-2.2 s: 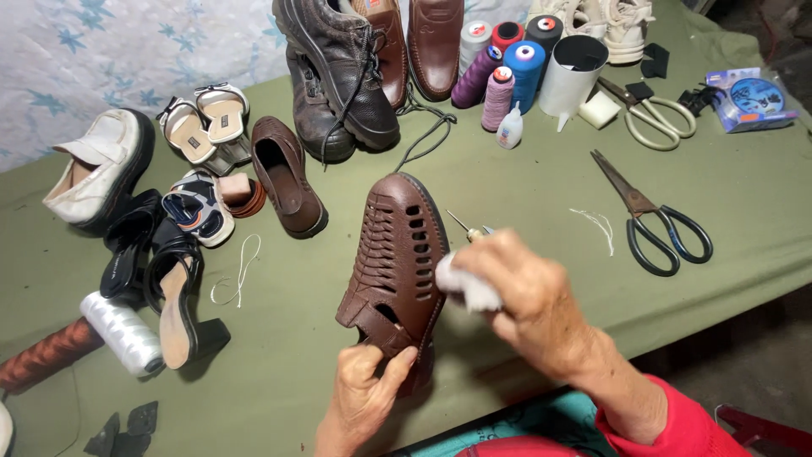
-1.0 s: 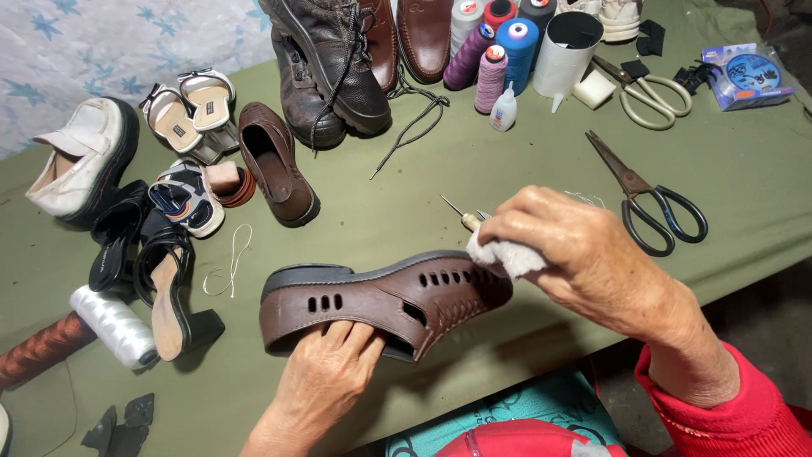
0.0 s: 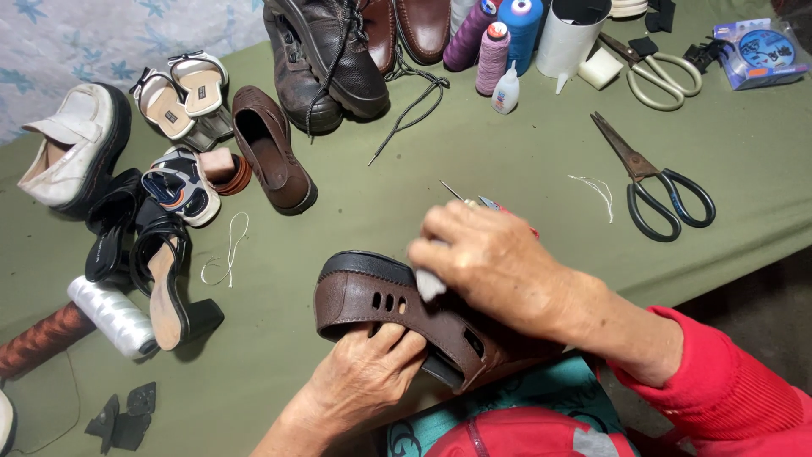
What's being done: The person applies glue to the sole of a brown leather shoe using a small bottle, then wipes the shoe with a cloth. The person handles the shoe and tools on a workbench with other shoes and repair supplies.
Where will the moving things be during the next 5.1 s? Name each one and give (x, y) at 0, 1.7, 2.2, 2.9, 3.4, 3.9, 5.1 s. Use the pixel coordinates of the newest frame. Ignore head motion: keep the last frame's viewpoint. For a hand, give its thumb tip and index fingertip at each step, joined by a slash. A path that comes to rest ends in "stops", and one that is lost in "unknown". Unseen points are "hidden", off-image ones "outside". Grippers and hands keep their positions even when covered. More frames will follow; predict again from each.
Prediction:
brown perforated leather shoe: (412, 317) hidden hidden (286, 181) (340, 167) (338, 182) (334, 186)
stained white cloth: (429, 282) (428, 253) (428, 253) (428, 253) (465, 208) (538, 136) (548, 171)
white thread scrap: (596, 190) (596, 190) (596, 190) (511, 167) (529, 199) (529, 199) (524, 167)
right hand: (421, 255)/(427, 258) (488, 204)/(492, 178) (489, 205)/(490, 180) (529, 185)/(533, 186) (479, 218)/(471, 202) (536, 155)/(531, 134) (534, 191)/(535, 180)

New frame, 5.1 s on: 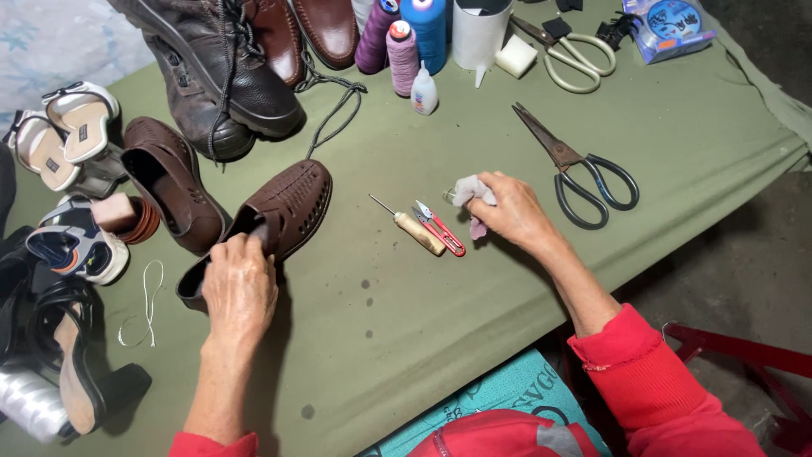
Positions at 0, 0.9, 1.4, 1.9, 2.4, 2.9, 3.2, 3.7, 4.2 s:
brown perforated leather shoe: (264, 228) (250, 247) stops
stained white cloth: (473, 199) (499, 197) (568, 189) (565, 186) (437, 198) (424, 166) (380, 181) (374, 187) (364, 133)
wooden-handled awl: (414, 228) (362, 231) (370, 230) (370, 230) (371, 236) (329, 211) (279, 198) (248, 233) (262, 249)
red thread snips: (440, 228) (440, 228) (486, 207) (486, 143) stops
white thread scrap: (450, 196) (466, 185) (451, 199) (438, 210) (426, 220) (368, 259) stops
left hand: (265, 259)/(254, 246) (397, 266)/(399, 258) (466, 211)/(467, 205) (463, 181)/(456, 174) (379, 256)/(365, 271) (354, 220)/(355, 224) (302, 218)/(305, 223) (264, 252)/(278, 250) (279, 268)/(291, 265)
right hand: (471, 206)/(472, 194) (484, 202)/(478, 176) (546, 192)/(555, 163) (550, 189)/(555, 162) (447, 173)/(440, 177) (440, 168)/(439, 150) (404, 177)/(401, 162) (411, 188)/(399, 181) (389, 140)/(385, 138)

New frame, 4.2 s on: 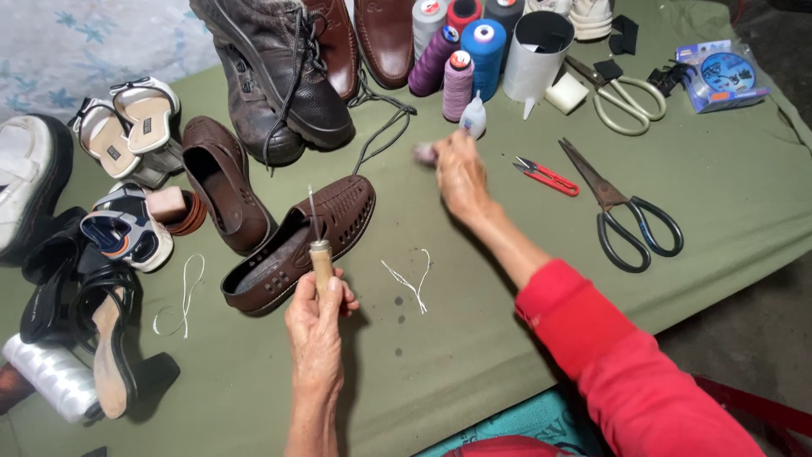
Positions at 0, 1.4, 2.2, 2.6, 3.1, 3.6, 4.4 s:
brown perforated leather shoe: (297, 248) (297, 248) (316, 231) (315, 228) (320, 214) (264, 201) (282, 197)
stained white cloth: (428, 154) (556, 185) (428, 198) (398, 195) (418, 202) (378, 248) (356, 255)
wooden-handled awl: (321, 258) (497, 176) (482, 181) stops
left hand: (335, 278)/(344, 275) (493, 194)/(481, 199) (332, 257)/(309, 237) (320, 266)/(289, 244) (324, 244)/(310, 232) (283, 236)/(264, 228) (297, 225)/(286, 215)
right hand: (442, 161)/(438, 158) (566, 183)/(557, 161) (437, 186)/(433, 178) (407, 203)/(403, 195) (423, 199)/(416, 192) (379, 232)/(373, 225) (358, 247)/(356, 241)

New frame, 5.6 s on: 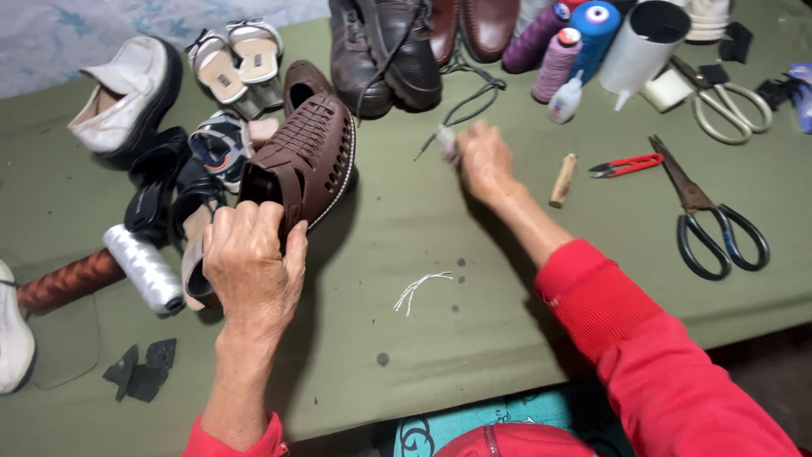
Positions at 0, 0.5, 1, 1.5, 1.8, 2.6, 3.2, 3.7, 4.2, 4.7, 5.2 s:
brown perforated leather shoe: (282, 184) (291, 179) (316, 167) (411, 172) (413, 172) (403, 201) stops
stained white cloth: (448, 143) (421, 222) (427, 219) (520, 225) (512, 211) (435, 249) (403, 263) (365, 298) (334, 342) (321, 322) (298, 291)
left hand: (302, 227)/(283, 229) (305, 222)/(282, 228) (328, 218)/(311, 212) (409, 194)/(406, 201) (410, 202)/(406, 192) (224, 352)/(214, 344) (162, 428)/(155, 422) (164, 434)/(160, 428) (155, 439)/(155, 432) (153, 443)/(152, 435) (174, 437)/(173, 428)
right hand: (464, 168)/(458, 165) (446, 215)/(433, 200) (444, 237)/(431, 217) (532, 246)/(525, 222) (520, 233)/(517, 212) (442, 258)/(435, 242) (420, 275)/(405, 263) (377, 312)/(365, 297) (362, 350)/(348, 347) (342, 334)/(337, 332) (301, 306)/(317, 302)

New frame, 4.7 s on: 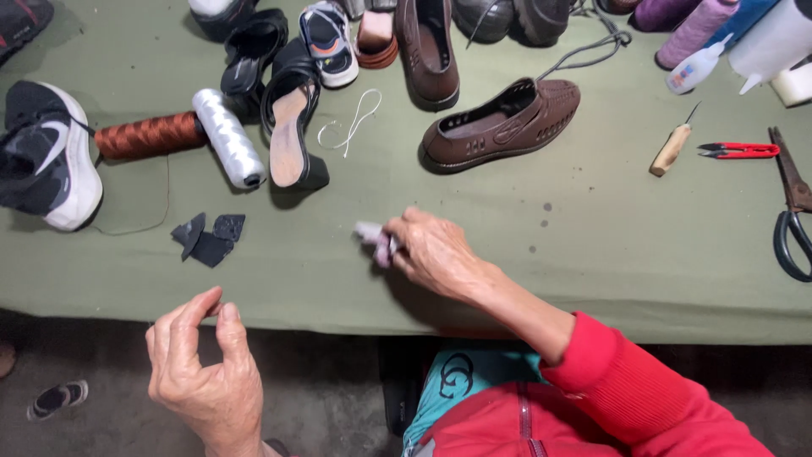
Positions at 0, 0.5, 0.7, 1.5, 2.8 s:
stained white cloth: (377, 242) (357, 209) (337, 407) (416, 295) (536, 269)
left hand: (218, 303)/(219, 296) (234, 306)/(234, 297) (215, 310)/(216, 303) (261, 299)/(266, 288) (463, 248)/(472, 264)
right hand: (396, 259)/(390, 256) (357, 225)/(371, 225) (350, 369)/(334, 384) (442, 302)/(435, 310) (549, 286)/(544, 258)

